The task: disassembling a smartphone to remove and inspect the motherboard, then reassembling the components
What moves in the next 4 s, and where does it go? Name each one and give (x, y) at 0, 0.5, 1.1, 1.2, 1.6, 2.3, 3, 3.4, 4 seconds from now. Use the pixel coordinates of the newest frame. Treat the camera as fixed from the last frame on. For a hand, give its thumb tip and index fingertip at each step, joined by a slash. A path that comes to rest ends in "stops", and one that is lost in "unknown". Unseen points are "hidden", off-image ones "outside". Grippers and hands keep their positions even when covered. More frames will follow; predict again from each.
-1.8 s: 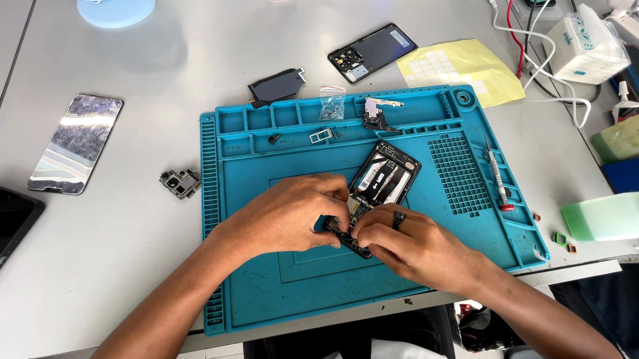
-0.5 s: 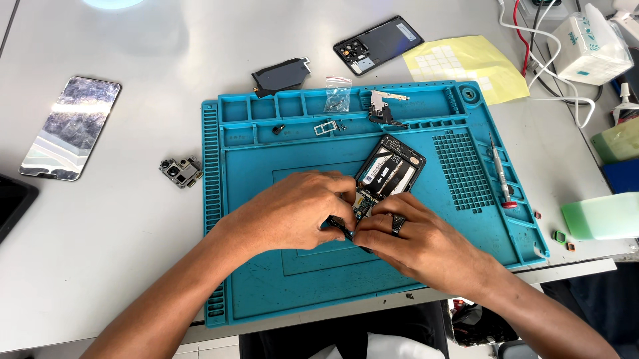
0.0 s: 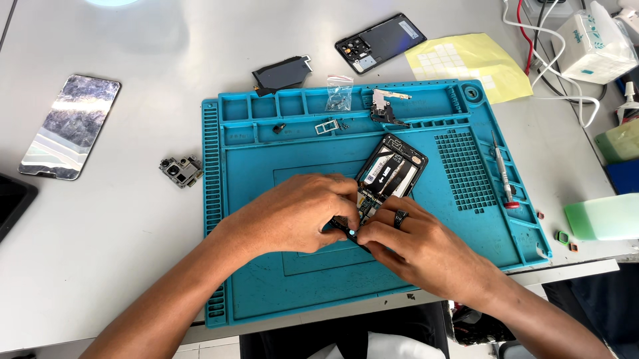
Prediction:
left hand: (344, 235)/(353, 236) (345, 236)/(350, 237) (336, 232)/(343, 243) (340, 233)/(342, 242) (343, 234)/(344, 239) (338, 234)/(360, 245) (333, 251)/(358, 239) (335, 243)/(358, 236) (336, 244)/(355, 234)
right hand: (364, 243)/(362, 242) (374, 252)/(368, 246) (372, 268)/(371, 238) (368, 269)/(367, 236) (357, 272)/(362, 236) (455, 230)/(459, 211) stops

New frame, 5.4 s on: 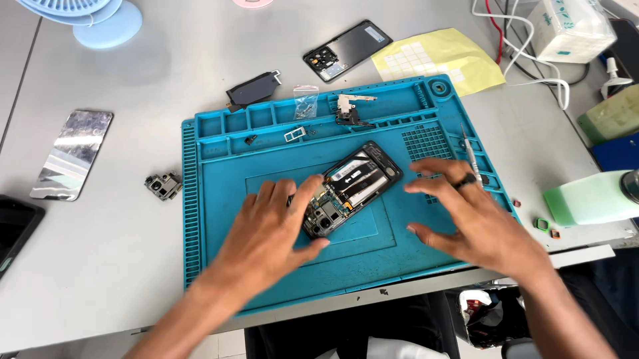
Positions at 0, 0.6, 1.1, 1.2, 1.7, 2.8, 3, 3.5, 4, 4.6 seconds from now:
opened smartphone with exposed battery and motherboard: (346, 189) (333, 182) (334, 188) (333, 187) (331, 187) (331, 164) (336, 162) (337, 173) (339, 186) (323, 170)
left hand: (322, 242)/(317, 179) (295, 216)/(310, 152) (296, 219)/(315, 165) (295, 220)/(315, 164) (295, 224)/(311, 158) (292, 176)/(274, 123) (295, 168)/(295, 130) (318, 189)/(320, 155) (318, 189)/(325, 175) (313, 178)/(315, 161)
right hand: (412, 231)/(410, 191) (356, 219)/(334, 161) (355, 217)/(342, 172) (355, 218)/(342, 172) (357, 219)/(340, 171) (355, 193)/(352, 132) (352, 177)/(345, 158) (346, 191)/(340, 144) (349, 208)/(340, 171) (333, 197)/(348, 135)

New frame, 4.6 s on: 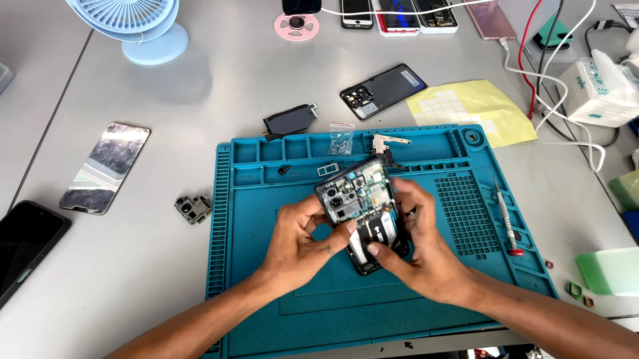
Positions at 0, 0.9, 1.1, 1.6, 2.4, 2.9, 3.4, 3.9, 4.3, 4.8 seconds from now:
opened smartphone with exposed battery and motherboard: (364, 215) (397, 213) (359, 225) (310, 210) (313, 212) (317, 216) (316, 212) (316, 216) (313, 226) (311, 219)
black and silver motherboard cover with yellow tape: (383, 150) (383, 150) (383, 150) (383, 150) (383, 157) (377, 180) (371, 211) (353, 202) (342, 220) (378, 174)
left hand: (355, 224)/(357, 205) (386, 279)/(348, 172) (379, 280)/(342, 171) (329, 220)/(315, 186) (336, 227)/(314, 199) (335, 226)/(317, 204) (333, 223)/(314, 201) (324, 231)/(311, 201) (307, 237)/(309, 205) (337, 229)/(304, 212)
right hand: (373, 245)/(394, 185) (357, 225)/(352, 179) (337, 268)/(353, 196) (466, 158)/(464, 139) (380, 164)/(374, 147) (389, 179)/(377, 167) (353, 234)/(352, 214) (364, 224)/(359, 210) (356, 250)/(354, 232) (384, 223)/(383, 155)

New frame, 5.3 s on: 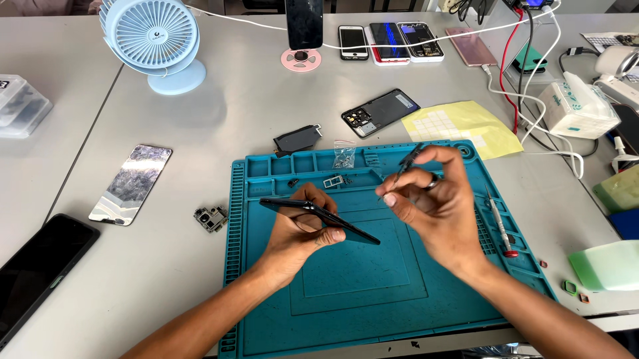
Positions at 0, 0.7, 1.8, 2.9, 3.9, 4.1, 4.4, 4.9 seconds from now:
opened smartphone with exposed battery and motherboard: (319, 219) (319, 215) (319, 213) (333, 217) stops
black and silver motherboard cover with yellow tape: (401, 169) (386, 179) (392, 177) (424, 232) (404, 206) (396, 202) (394, 203) (410, 201)
left hand: (347, 229)/(315, 217) (340, 223)/(331, 210) (336, 220)/(329, 210) (332, 223)/(321, 222) (334, 226)/(332, 216) (333, 225)/(327, 223) stops
right hand: (386, 200)/(414, 160) (359, 210)/(405, 188) (359, 207)/(367, 197) (393, 195)/(398, 189) (422, 216)/(414, 216) (424, 210)/(424, 203) (404, 224)/(391, 186) (407, 225)/(400, 189)

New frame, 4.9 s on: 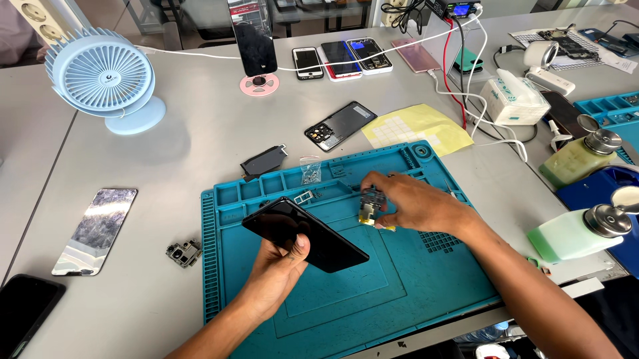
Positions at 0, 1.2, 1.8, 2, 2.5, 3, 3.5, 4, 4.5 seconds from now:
opened smartphone with exposed battery and motherboard: (306, 234) (309, 249) (307, 252) (305, 252) (303, 250) (298, 252) (297, 253) (296, 260) (298, 260)
black and silver motherboard cover with yellow tape: (372, 205) (375, 209) (363, 252) (359, 260) (357, 260) (361, 279) (374, 295) (366, 311) (353, 311)
left hand: (305, 242)/(300, 237) (307, 247)/(305, 236) (304, 251)/(307, 230) (302, 252)/(306, 228) (304, 248)/(305, 236) (304, 263)/(314, 244) (300, 269)/(309, 250) (302, 277)/(309, 260) (305, 279)/(313, 261)
right hand: (376, 228)/(364, 196) (357, 228)/(361, 198) (336, 256)/(362, 238) (330, 260)/(357, 246) (329, 263)/(353, 245) (334, 281)/(360, 268) (333, 286)/(384, 281) (331, 307)/(370, 296) (327, 311)/(350, 313)

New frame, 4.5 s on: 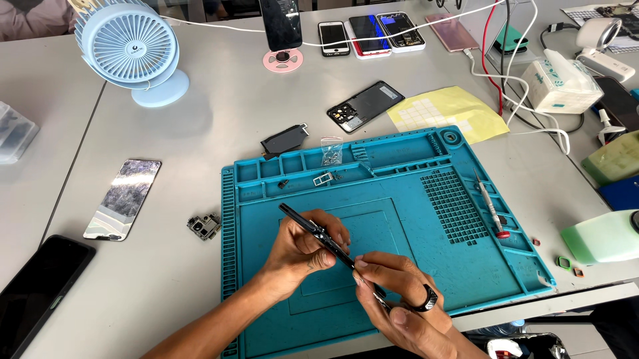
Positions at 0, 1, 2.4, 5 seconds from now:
opened smartphone with exposed battery and motherboard: (324, 240) (327, 239) (328, 231) (328, 148)
black and silver motherboard cover with yellow tape: (381, 296) (386, 297) (406, 236) (409, 80)
left hand: (332, 260)/(340, 243) (337, 258)/(343, 238) (324, 224)/(328, 203) (343, 125)/(353, 135)
right hand: (352, 294)/(381, 299) (361, 289)/(371, 280) (392, 225)/(409, 220) unknown

